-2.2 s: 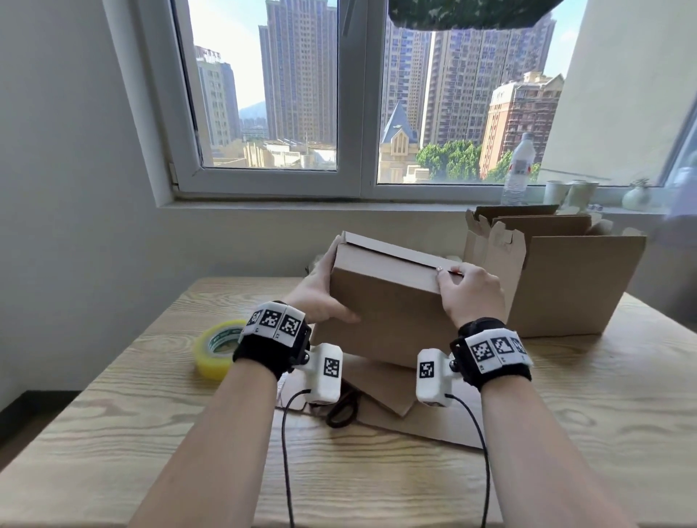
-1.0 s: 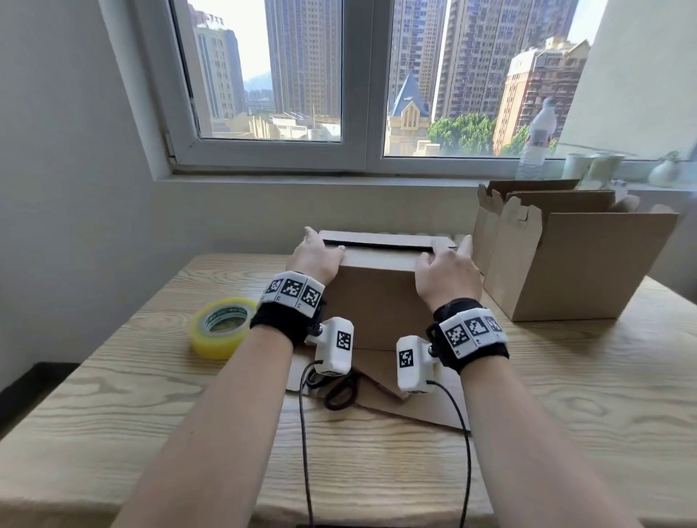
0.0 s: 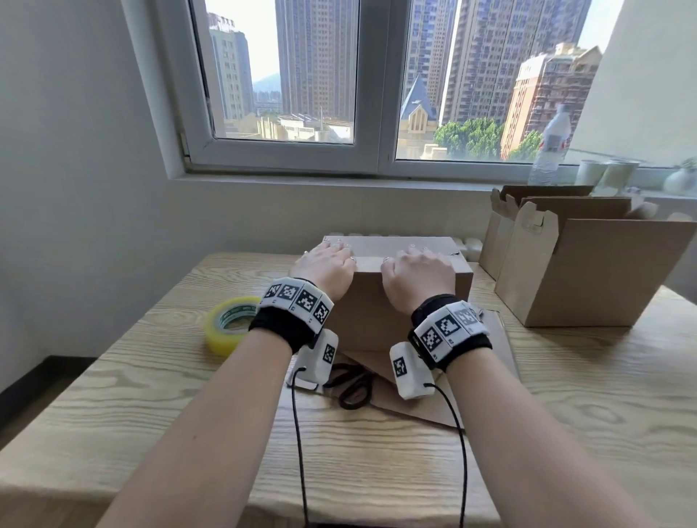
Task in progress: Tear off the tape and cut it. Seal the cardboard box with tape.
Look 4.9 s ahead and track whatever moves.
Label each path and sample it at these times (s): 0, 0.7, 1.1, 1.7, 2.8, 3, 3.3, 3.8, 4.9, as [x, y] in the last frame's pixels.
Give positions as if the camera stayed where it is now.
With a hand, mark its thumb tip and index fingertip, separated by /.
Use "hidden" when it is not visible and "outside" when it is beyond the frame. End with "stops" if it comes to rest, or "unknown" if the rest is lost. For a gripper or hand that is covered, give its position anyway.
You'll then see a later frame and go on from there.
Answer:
brown cardboard box: [387, 294] [398, 283] [439, 272] stops
yellow roll of packing tape: [236, 324] [247, 326] [253, 326] [258, 316] [319, 324] [318, 325] [315, 333] [307, 346] [350, 379]
left hand: [347, 256]/[348, 247] [309, 234]/[304, 214] [267, 328]/[257, 328] [250, 327]/[277, 307] [334, 274]/[333, 276] [330, 272]/[325, 274] [321, 273]/[316, 277] [306, 277]/[307, 293] [349, 331]/[361, 326]
right hand: [393, 258]/[402, 271] [345, 235]/[350, 216] [304, 274]/[289, 244] [305, 288]/[305, 272] [341, 279]/[345, 287] [337, 286]/[345, 293] [329, 288]/[337, 293] [311, 304]/[319, 309] [427, 268]/[424, 295]

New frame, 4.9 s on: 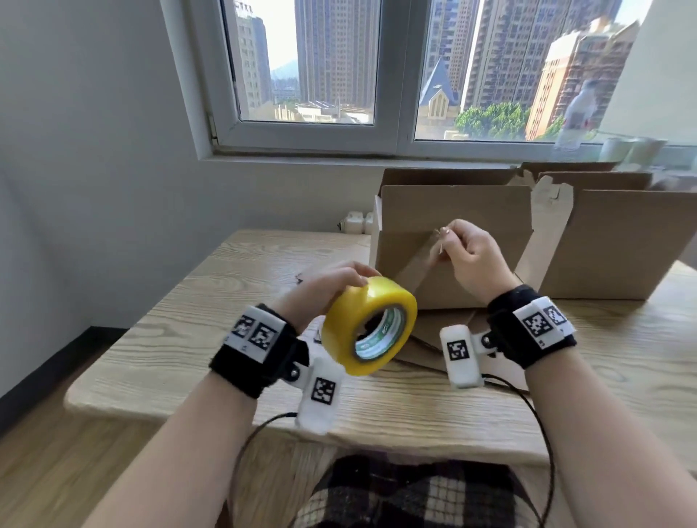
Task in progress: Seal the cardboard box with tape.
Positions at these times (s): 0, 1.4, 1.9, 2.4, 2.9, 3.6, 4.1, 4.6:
yellow roll of packing tape: [370, 324] [457, 333] [457, 331] [454, 329] [450, 327] [517, 188] [476, 172] [477, 192]
left hand: [370, 281]/[380, 280] [446, 244]/[434, 251] [435, 268]/[445, 250] [435, 250]/[442, 255] [407, 246]/[422, 248] [475, 171]/[454, 166] [439, 183]/[430, 173] [440, 224]/[447, 188]
right hand: [441, 231]/[438, 254] [466, 251]/[460, 235] [467, 260]/[467, 232] [462, 259]/[466, 229] [444, 267]/[449, 291] [503, 141]/[532, 154] [459, 154]/[485, 167] [463, 174]/[491, 191]

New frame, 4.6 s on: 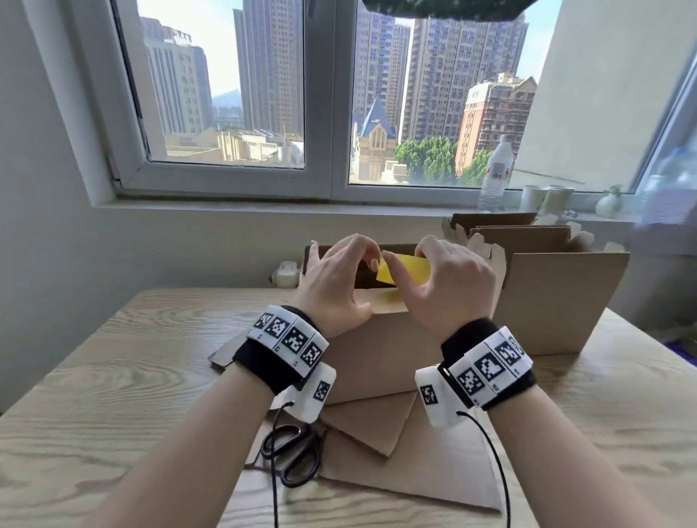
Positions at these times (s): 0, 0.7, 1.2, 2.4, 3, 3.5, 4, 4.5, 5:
brown cardboard box: [381, 332] [371, 340] [360, 340] [377, 342] [379, 343] [369, 343] [360, 342] [355, 342] [373, 340]
yellow roll of packing tape: [407, 270] [389, 271] [382, 278] [413, 279] [443, 276] [469, 247] [432, 244] [447, 244] [427, 264]
left hand: [370, 304]/[375, 264] [372, 312]/[352, 267] [345, 281]/[330, 285] [324, 282]/[319, 271] [321, 280]/[334, 282] [306, 285]/[308, 269] [275, 297]/[271, 278] [280, 281]/[275, 262] [329, 301]/[328, 249]
right hand: [390, 252]/[424, 268] [367, 254]/[400, 261] [374, 257]/[401, 283] [389, 248]/[446, 272] [400, 246]/[460, 254] [372, 243]/[418, 255] [349, 251]/[380, 258] [349, 240]/[397, 256] [375, 220]/[431, 246]

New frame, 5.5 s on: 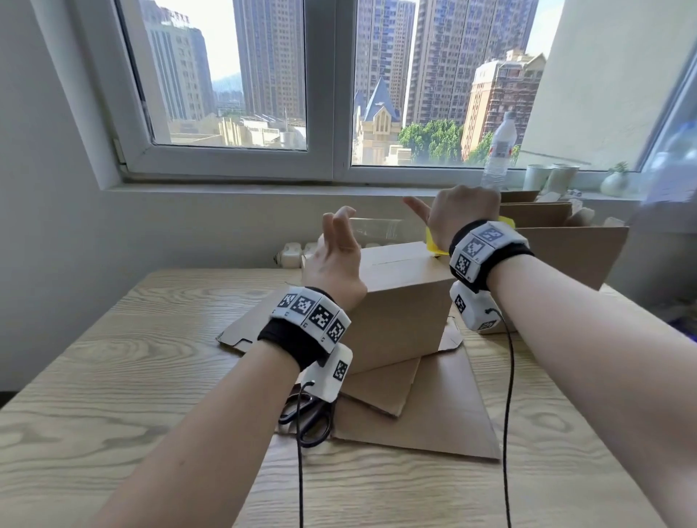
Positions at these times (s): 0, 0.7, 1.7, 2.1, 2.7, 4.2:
brown cardboard box: [387, 307] [389, 305] [380, 306] [376, 309] [361, 314] [370, 313]
yellow roll of packing tape: [457, 236] [455, 243] [434, 236] [385, 241] [430, 241] [388, 251]
left hand: [344, 272]/[355, 220] [356, 275]/[384, 227] [356, 273]/[353, 222] [340, 251]/[314, 222] [265, 258]/[263, 246] [290, 259]/[286, 239]
right hand: [403, 200]/[453, 229] [428, 194]/[470, 230] [410, 192]/[452, 226] [351, 203]/[391, 217] [364, 219]/[379, 234] [367, 221]/[391, 232]

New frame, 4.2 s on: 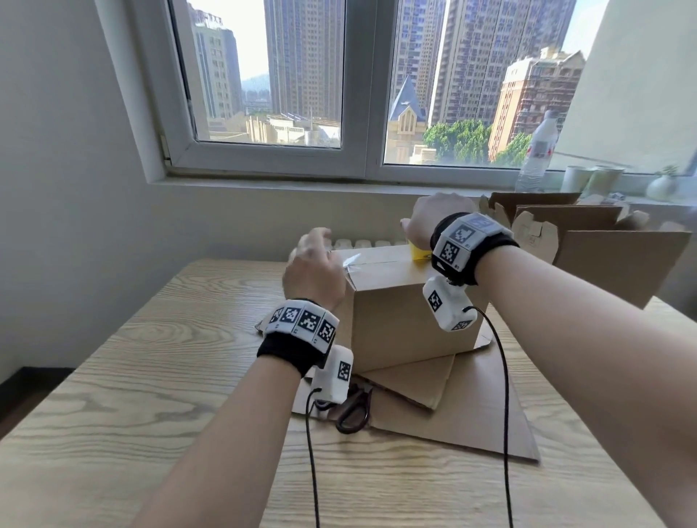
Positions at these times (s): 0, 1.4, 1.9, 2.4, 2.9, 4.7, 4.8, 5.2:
brown cardboard box: [407, 308] [416, 311] [421, 313] [421, 311] [422, 312] [432, 308] stops
yellow roll of packing tape: [427, 248] [468, 250] [476, 245] [481, 246] [501, 247] [531, 271] [525, 273] [543, 265]
left hand: [331, 252]/[328, 233] [383, 278]/[376, 253] [382, 280]/[374, 251] [383, 277]/[379, 251] [388, 278]/[384, 255] [401, 237]/[396, 246] [394, 233]/[391, 243] [380, 225]/[379, 234]
right hand: [406, 218]/[431, 229] [415, 249]/[456, 247] [424, 233]/[479, 209] [431, 217]/[491, 216] [460, 224]/[521, 220] [489, 225]/[548, 249] [486, 226]/[544, 250] [510, 217]/[569, 249]

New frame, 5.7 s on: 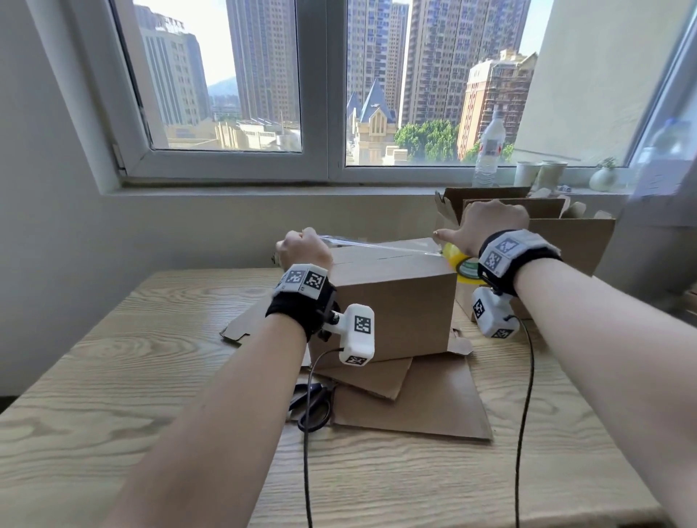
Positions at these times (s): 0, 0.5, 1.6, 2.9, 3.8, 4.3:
brown cardboard box: [383, 299] [384, 302] [385, 304] [395, 303] [401, 304] [400, 305]
yellow roll of packing tape: [467, 263] [467, 255] [468, 259] [506, 221] [499, 237] [529, 216]
left hand: [308, 234]/[312, 247] [306, 230]/[313, 241] [321, 229]/[318, 234] [305, 260]/[302, 270] [364, 265]/[327, 252] [373, 269]/[351, 256]
right hand: [433, 231]/[478, 238] [422, 233]/[466, 231] [434, 232]/[475, 238] [429, 221]/[460, 223] [452, 213]/[487, 224] [444, 214]/[487, 226]

